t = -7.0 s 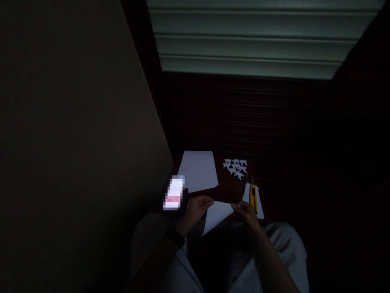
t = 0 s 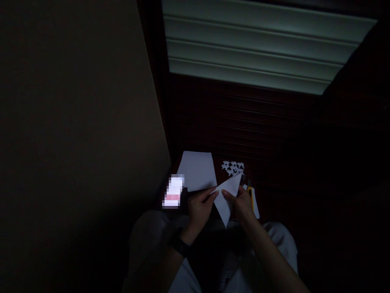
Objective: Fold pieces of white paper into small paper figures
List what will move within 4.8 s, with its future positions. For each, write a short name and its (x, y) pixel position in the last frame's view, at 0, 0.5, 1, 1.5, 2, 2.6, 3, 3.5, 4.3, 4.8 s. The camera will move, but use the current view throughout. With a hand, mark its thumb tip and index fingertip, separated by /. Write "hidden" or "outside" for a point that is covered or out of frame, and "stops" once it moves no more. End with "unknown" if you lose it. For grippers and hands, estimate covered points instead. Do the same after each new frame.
white square paper with diagonal creases: (226, 199) (225, 199) (225, 199) (222, 200) (220, 202) (219, 203) stops
left hand: (216, 194)/(216, 188) (219, 192)/(220, 185) (217, 191)/(218, 186) (213, 192)/(214, 187) (213, 195)/(212, 190) (212, 196)/(211, 191) (212, 198)/(211, 193) stops
right hand: (226, 192)/(228, 186) (226, 193)/(227, 186) (234, 180)/(235, 183) (231, 177)/(232, 180) (232, 176)/(232, 176) (229, 179)/(231, 181) (230, 178)/(231, 180) (227, 182)/(229, 187) (230, 180)/(231, 180) (226, 184)/(227, 187)

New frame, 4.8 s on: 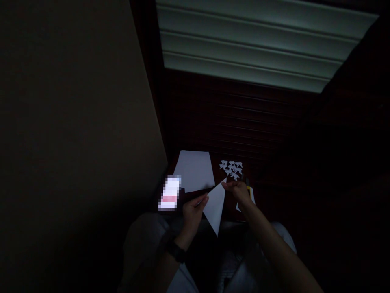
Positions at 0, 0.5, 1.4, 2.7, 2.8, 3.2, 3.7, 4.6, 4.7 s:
white square paper with diagonal creases: (215, 207) (214, 204) (213, 202) (213, 198) (213, 197) (212, 196) stops
left hand: (207, 200)/(207, 194) (206, 199)/(206, 194) (206, 198)/(205, 192) (205, 194)/(202, 189) (204, 193)/(201, 186) (210, 195)/(212, 189) stops
right hand: (224, 184)/(225, 188) (222, 187)/(223, 192) (221, 191)/(221, 197) (221, 195)/(221, 201) (221, 194)/(222, 201) (221, 194)/(220, 199) (219, 196)/(219, 202) stops

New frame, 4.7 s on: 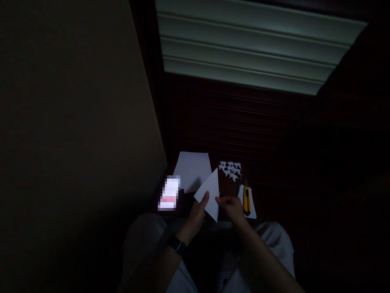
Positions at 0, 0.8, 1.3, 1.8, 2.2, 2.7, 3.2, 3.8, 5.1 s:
white square paper with diagonal creases: (210, 194) (209, 191) (206, 188) (205, 186) (204, 185) (205, 184) (205, 184) (200, 178) (201, 177)
left hand: (207, 196)/(211, 190) (206, 192)/(209, 186) (210, 192)/(215, 186) (208, 191)/(214, 186) (208, 190)/(215, 185) (209, 191)/(216, 187) (209, 191)/(215, 187) (204, 184)/(212, 179) (206, 182)/(213, 181)
right hand: (218, 198)/(217, 204) (217, 200)/(217, 206) (216, 201)/(215, 205) (214, 202)/(215, 208) (214, 203)/(214, 208) (213, 204)/(213, 211) (213, 205)/(212, 212) (213, 211)/(213, 218) (227, 201)/(224, 201)

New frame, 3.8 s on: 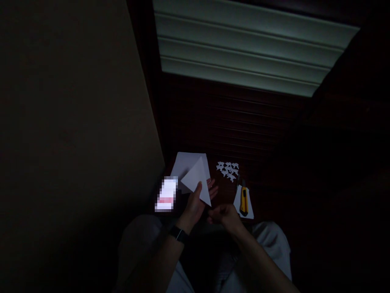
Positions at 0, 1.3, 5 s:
white square paper with diagonal creases: (197, 178) (199, 176) (212, 198)
left hand: (202, 184)/(209, 179) (204, 182)/(211, 181) (206, 196)/(207, 199)
right hand: (211, 211)/(211, 218) (225, 200)/(222, 201) (248, 195)/(245, 197)

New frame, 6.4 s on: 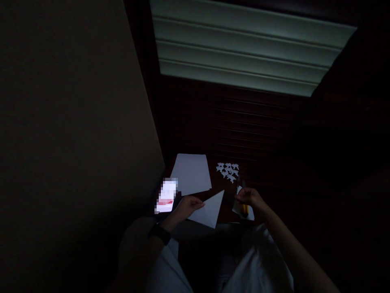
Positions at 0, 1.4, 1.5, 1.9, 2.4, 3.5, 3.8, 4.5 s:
white square paper with diagonal creases: (209, 211) (213, 201) (212, 200) (209, 197) (211, 200) (211, 209) (212, 211) (211, 214)
left hand: (204, 204)/(204, 206) (205, 201)/(206, 200) (201, 198)/(203, 201) (197, 195)/(202, 195) (200, 198)/(205, 197) (206, 209)/(208, 204) (206, 209)/(207, 203) (202, 205)/(204, 199)
right hand: (237, 196)/(238, 198) (223, 201)/(225, 207) (223, 201)/(225, 208) (220, 206)/(228, 213) (222, 202)/(221, 199) (221, 210)/(218, 205) stops

